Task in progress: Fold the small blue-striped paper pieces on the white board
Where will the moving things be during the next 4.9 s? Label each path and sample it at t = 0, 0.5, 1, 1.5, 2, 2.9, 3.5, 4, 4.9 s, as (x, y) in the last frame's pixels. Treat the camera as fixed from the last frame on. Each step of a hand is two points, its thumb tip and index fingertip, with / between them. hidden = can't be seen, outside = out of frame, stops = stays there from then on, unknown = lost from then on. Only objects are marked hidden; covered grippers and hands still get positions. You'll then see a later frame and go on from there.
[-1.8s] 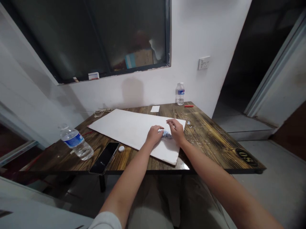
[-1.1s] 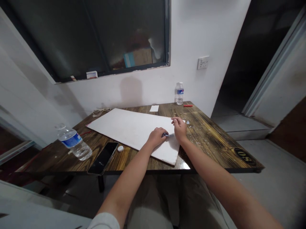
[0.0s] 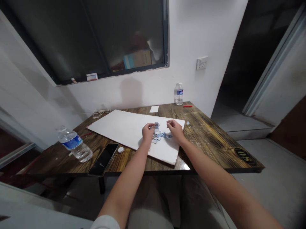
blue-striped paper piece: (156, 126) (160, 126) (161, 124) (163, 122) (161, 125) (161, 125) (162, 126) (161, 127) (158, 127)
left hand: (154, 127)/(155, 125) (158, 127)/(157, 125) (160, 127)/(159, 124) (159, 126)/(158, 123) (160, 127)/(158, 123) (158, 126)/(157, 124) (153, 123)/(155, 124) (163, 128)/(161, 127) (158, 125)/(156, 128)
right hand: (168, 124)/(167, 123) (161, 130)/(162, 125) (163, 127)/(164, 128) (164, 125)/(165, 128) (164, 124)/(164, 128) (164, 124)/(164, 127) (165, 124)/(165, 126) (163, 126)/(164, 127) (162, 128)/(164, 127)

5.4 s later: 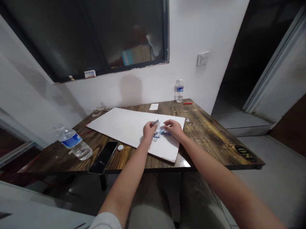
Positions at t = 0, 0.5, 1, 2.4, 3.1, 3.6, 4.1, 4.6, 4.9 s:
blue-striped paper piece: (156, 123) (159, 124) (160, 124) (160, 124) (160, 124) (160, 124) (160, 123) (163, 122) (162, 122)

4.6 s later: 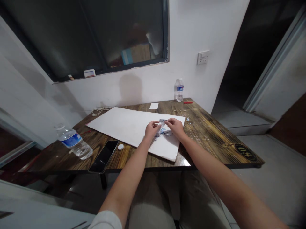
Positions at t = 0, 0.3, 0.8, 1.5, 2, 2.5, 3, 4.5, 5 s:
blue-striped paper piece: (163, 122) (163, 121) (163, 121) (163, 120) (163, 121) (167, 128) hidden hidden hidden
left hand: (162, 125)/(159, 123) (161, 125)/(159, 123) (158, 124)/(156, 122) (155, 124)/(153, 121) (155, 125)/(154, 122) (164, 132)/(163, 130) (157, 129)/(158, 128) (163, 136)/(159, 129) (165, 140)/(161, 127)
right hand: (164, 120)/(167, 124) (165, 121)/(167, 124) (166, 120)/(167, 124) (167, 120)/(167, 124) (167, 120)/(167, 124) (167, 123)/(167, 123) (166, 123)/(166, 129) (163, 133)/(165, 126) (163, 135)/(165, 125)

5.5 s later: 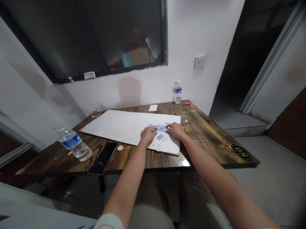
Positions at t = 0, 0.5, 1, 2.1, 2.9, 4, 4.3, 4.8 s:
left hand: (156, 132)/(157, 129) (147, 131)/(150, 127) (159, 133)/(156, 128) (149, 130)/(152, 128) (150, 126)/(149, 124) (152, 145)/(153, 139) (154, 148)/(156, 137) (154, 148)/(155, 137)
right hand: (166, 131)/(166, 127) (174, 127)/(170, 124) (167, 133)/(168, 125) (170, 127)/(170, 127) stops

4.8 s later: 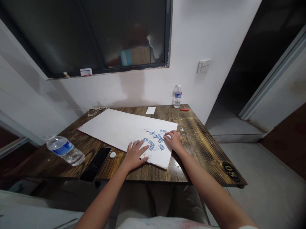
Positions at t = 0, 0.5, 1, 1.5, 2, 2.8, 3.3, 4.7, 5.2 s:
left hand: (147, 158)/(149, 146) (148, 163)/(151, 158) (149, 159)/(152, 151) (143, 151)/(145, 143) (134, 147)/(130, 155) (120, 147)/(131, 158) (148, 168)/(174, 178) (122, 169)/(142, 147) (104, 180)/(140, 186)
right hand: (164, 137)/(165, 135) (164, 137)/(164, 136) (159, 145)/(161, 135) (163, 137)/(164, 132) (179, 126)/(181, 135) (194, 125)/(186, 134) (185, 124)/(169, 123) (152, 149)/(152, 133) (168, 151)/(166, 139)

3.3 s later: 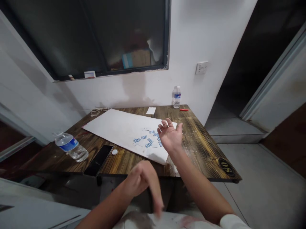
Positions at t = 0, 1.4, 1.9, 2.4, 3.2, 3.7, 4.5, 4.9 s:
left hand: (146, 158)/(170, 168) (123, 158)/(141, 141) (108, 166)/(138, 172) unknown
right hand: (182, 122)/(167, 121) (150, 143)/(150, 129) (165, 146)/(164, 135) (126, 224)/(111, 190) (167, 154)/(138, 165) outside/(113, 208) (144, 163)/(142, 145) (145, 161)/(139, 146)

